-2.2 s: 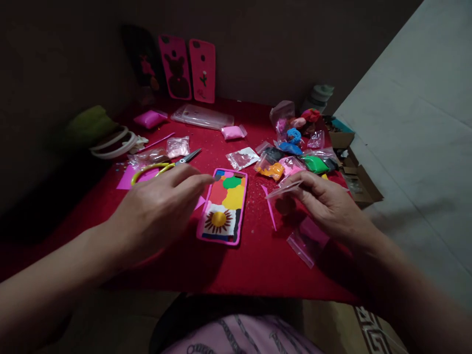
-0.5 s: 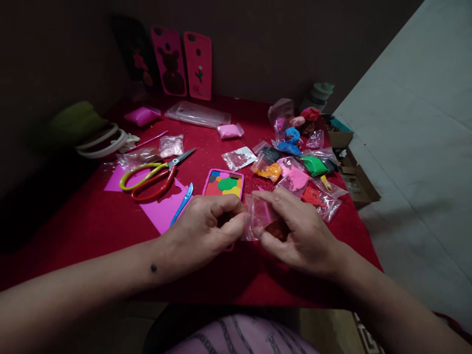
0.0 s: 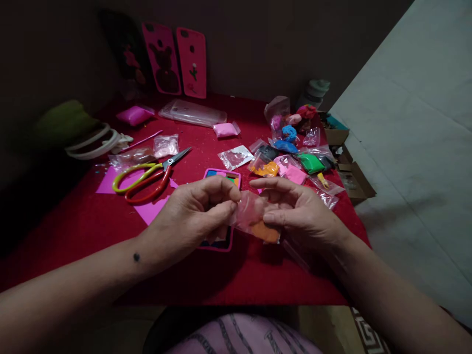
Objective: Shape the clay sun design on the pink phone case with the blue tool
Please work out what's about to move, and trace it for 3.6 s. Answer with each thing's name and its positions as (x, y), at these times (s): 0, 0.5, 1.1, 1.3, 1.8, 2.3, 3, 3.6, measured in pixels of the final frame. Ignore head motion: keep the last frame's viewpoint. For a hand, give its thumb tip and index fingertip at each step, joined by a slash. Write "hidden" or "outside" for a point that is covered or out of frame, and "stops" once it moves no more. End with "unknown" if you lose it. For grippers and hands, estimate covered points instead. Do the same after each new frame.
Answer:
small clear bag of orange-brown clay: (257, 217) (256, 214) (251, 212) (251, 214) (250, 215) (250, 215) (251, 210) (251, 203)
tiny piece of orange-brown clay: hidden hidden hidden hidden (216, 224) hidden hidden (225, 196)
left hand: (241, 204)/(241, 201) (242, 217)/(249, 222) (248, 221)/(251, 225) (250, 224)/(255, 223) (245, 221)/(247, 228) (245, 218)/(245, 230) (248, 216)/(252, 223) (245, 208)/(238, 203)
right hand: (262, 221)/(254, 185) (261, 209)/(260, 197) (255, 221)/(261, 209) (253, 224)/(264, 214) (255, 221)/(264, 216) (252, 222)/(264, 216) (256, 218)/(265, 211) (260, 214)/(268, 206)

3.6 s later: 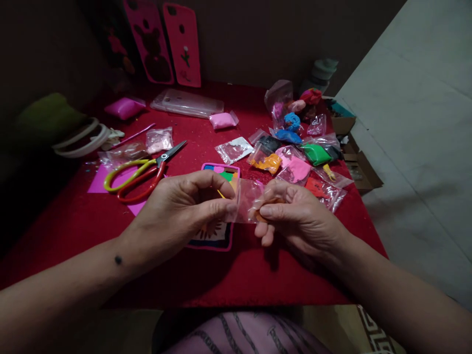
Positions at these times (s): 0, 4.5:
small clear bag of orange-brown clay: (250, 202) (258, 182)
tiny piece of orange-brown clay: (221, 194) (171, 141)
left hand: (243, 207)/(235, 201) (169, 140)/(182, 145)
right hand: (260, 213)/(269, 203) (267, 188)/(271, 181)

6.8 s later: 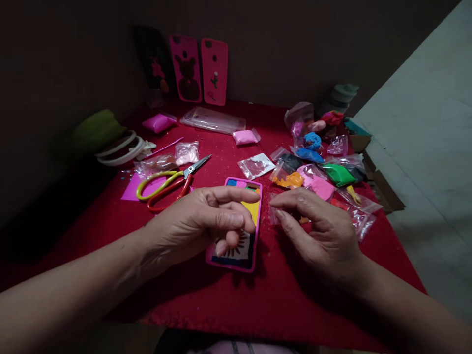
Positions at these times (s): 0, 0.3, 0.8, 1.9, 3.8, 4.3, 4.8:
right hand: (281, 212)/(270, 212) (278, 215)/(267, 213) (275, 235)/(261, 222) (262, 228)/(265, 237) (267, 213)/(266, 224) (267, 224)/(261, 226) (269, 226)/(260, 232)

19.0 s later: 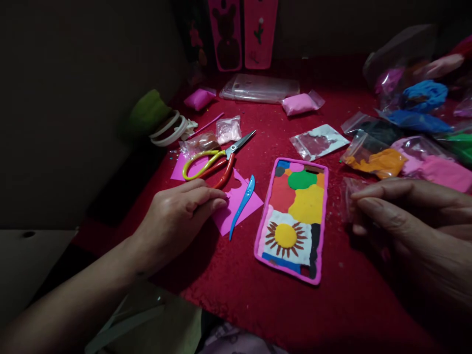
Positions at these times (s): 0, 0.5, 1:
left hand: (225, 199)/(226, 201) (214, 193)/(219, 195) (340, 233)/(350, 232)

